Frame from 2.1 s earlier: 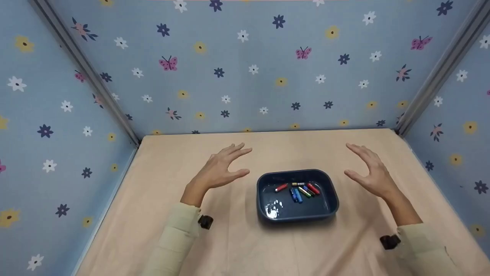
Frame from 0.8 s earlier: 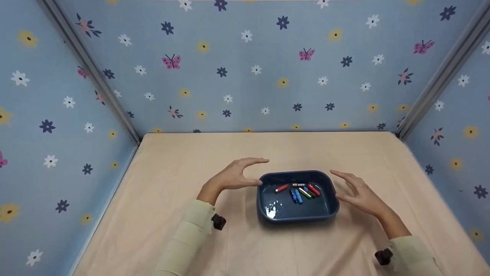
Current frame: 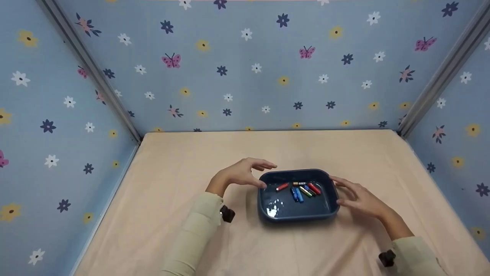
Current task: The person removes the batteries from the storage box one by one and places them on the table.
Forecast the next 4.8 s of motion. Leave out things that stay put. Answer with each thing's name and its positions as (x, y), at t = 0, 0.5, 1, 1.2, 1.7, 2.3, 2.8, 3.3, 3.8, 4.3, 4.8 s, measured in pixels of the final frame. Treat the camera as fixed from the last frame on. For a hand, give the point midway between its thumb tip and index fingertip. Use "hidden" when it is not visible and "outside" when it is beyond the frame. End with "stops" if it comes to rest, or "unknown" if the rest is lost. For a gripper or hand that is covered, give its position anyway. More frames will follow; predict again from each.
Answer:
left hand: (266, 173) (270, 174) (275, 181) (277, 183) (279, 185) (281, 185) (281, 186) (282, 188) stops

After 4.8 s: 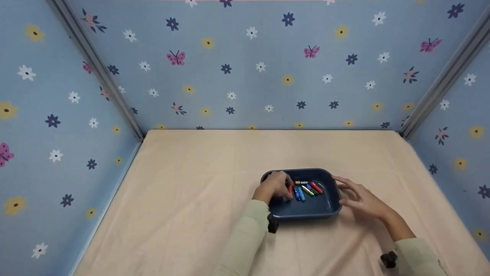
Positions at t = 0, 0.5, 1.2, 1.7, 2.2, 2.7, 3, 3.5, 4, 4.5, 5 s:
red battery: (291, 192) (292, 194) (291, 192) (291, 185) (290, 182) (276, 176) (263, 177) (248, 180) (247, 187) (235, 189) (231, 192)
left hand: (288, 188) (288, 190) (288, 190) (288, 185) (285, 181) (271, 175) (259, 174) (244, 178) (242, 185) (232, 187) (226, 192)

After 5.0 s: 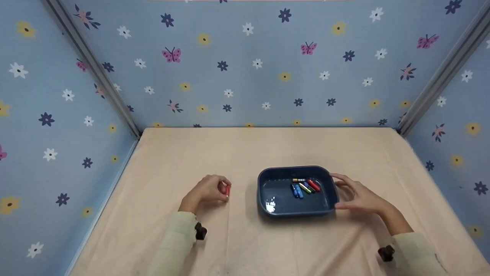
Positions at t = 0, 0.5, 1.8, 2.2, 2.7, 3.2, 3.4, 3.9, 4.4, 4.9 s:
left hand: (223, 190) (224, 190) (243, 170) (257, 171) (271, 172) (281, 177) (283, 178) (286, 181) (289, 184) (290, 185)

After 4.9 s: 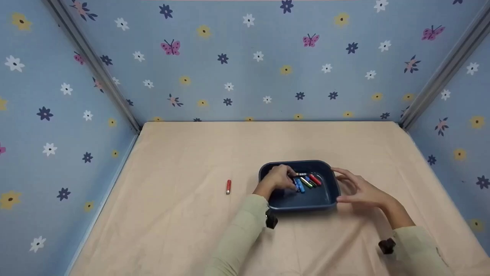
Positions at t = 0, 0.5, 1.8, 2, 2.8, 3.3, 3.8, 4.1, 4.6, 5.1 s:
dark blue and black battery: (296, 185) (296, 184) (295, 180) (295, 178) (274, 175) (253, 168) (236, 169) (223, 172) (219, 180) (221, 185)
left hand: (291, 179) (292, 181) (292, 179) (290, 177) (270, 173) (249, 167) (232, 167) (219, 169) (215, 178) (218, 183)

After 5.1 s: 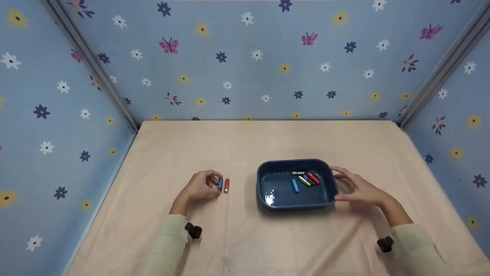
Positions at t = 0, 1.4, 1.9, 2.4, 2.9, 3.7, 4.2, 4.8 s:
left hand: (216, 182) (222, 164) (234, 164) (254, 169) (272, 170) (286, 175) (288, 179) (290, 182)

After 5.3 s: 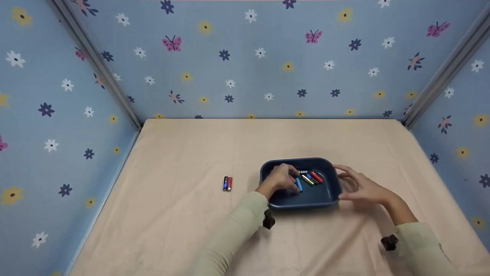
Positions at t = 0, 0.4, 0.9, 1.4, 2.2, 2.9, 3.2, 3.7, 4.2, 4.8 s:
light blue battery: (299, 184) (301, 183) (300, 183) (299, 182) (301, 180) (299, 177) (298, 175) (289, 173) (272, 170) (244, 168)
left hand: (294, 180) (296, 180) (296, 181) (295, 180) (297, 178) (295, 175) (292, 173) (284, 171) (266, 168) (239, 166)

